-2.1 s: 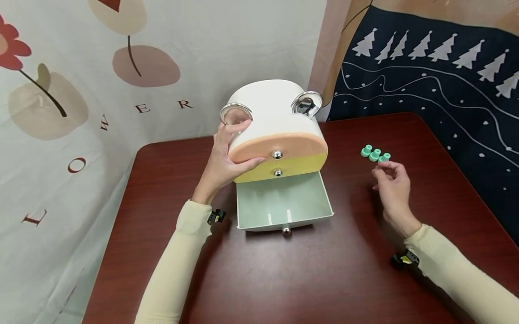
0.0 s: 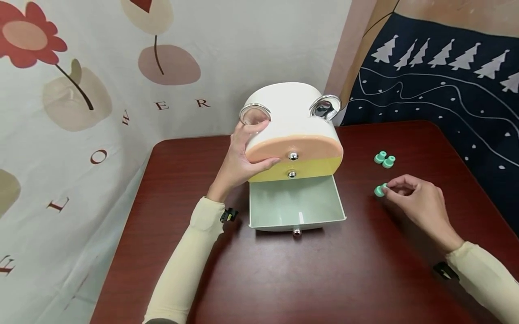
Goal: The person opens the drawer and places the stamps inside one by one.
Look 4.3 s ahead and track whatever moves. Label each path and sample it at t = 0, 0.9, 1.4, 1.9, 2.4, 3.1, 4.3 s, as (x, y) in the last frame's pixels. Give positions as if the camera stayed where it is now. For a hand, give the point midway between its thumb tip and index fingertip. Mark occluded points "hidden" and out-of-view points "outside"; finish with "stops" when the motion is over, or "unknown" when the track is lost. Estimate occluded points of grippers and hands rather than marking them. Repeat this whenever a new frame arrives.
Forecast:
small mint green stamp: (380, 191) (321, 189) (288, 195) (281, 199) stops
right hand: (379, 190) (320, 190) (284, 197) (277, 202) (288, 197) (337, 181) (384, 161)

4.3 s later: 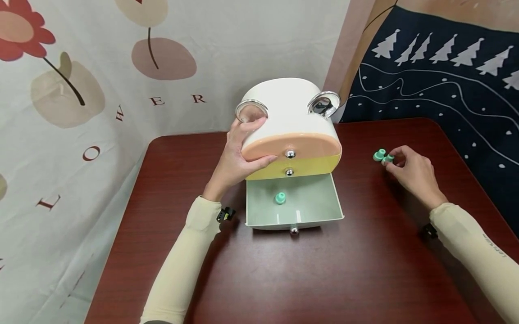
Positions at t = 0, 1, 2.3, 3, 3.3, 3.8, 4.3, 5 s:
small mint green stamp: (388, 159) (373, 173) (371, 188) (347, 184) (324, 188) (305, 193) (296, 194) (296, 194)
right hand: (383, 159) (369, 159) (368, 188) (343, 184) (320, 190) (299, 194) (290, 195) (303, 190)

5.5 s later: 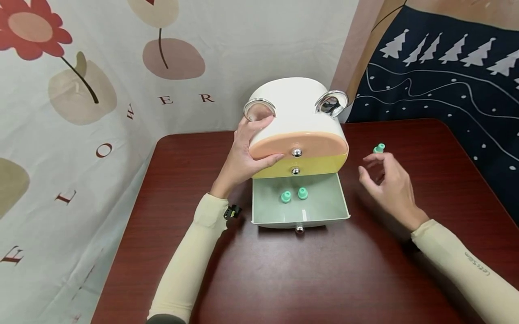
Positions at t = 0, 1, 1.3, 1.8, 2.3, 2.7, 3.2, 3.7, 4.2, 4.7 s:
small mint green stamp: (379, 148) (378, 149) (377, 150) (375, 153) (373, 170) (367, 175) (342, 181) (306, 198) (294, 205) (292, 208)
right hand: (358, 164) (374, 149) (375, 149) (373, 152) (371, 168) (364, 175) (340, 185) (305, 200) (292, 207) (290, 205)

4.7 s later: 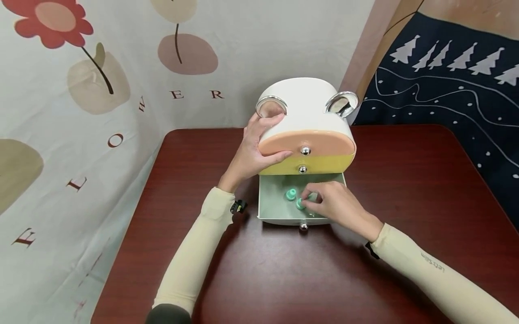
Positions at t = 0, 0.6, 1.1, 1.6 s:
pale green drawer with silver knob: (303, 202) (305, 201) (305, 190) (301, 181)
right hand: (296, 202) (298, 238) (294, 213) (289, 191)

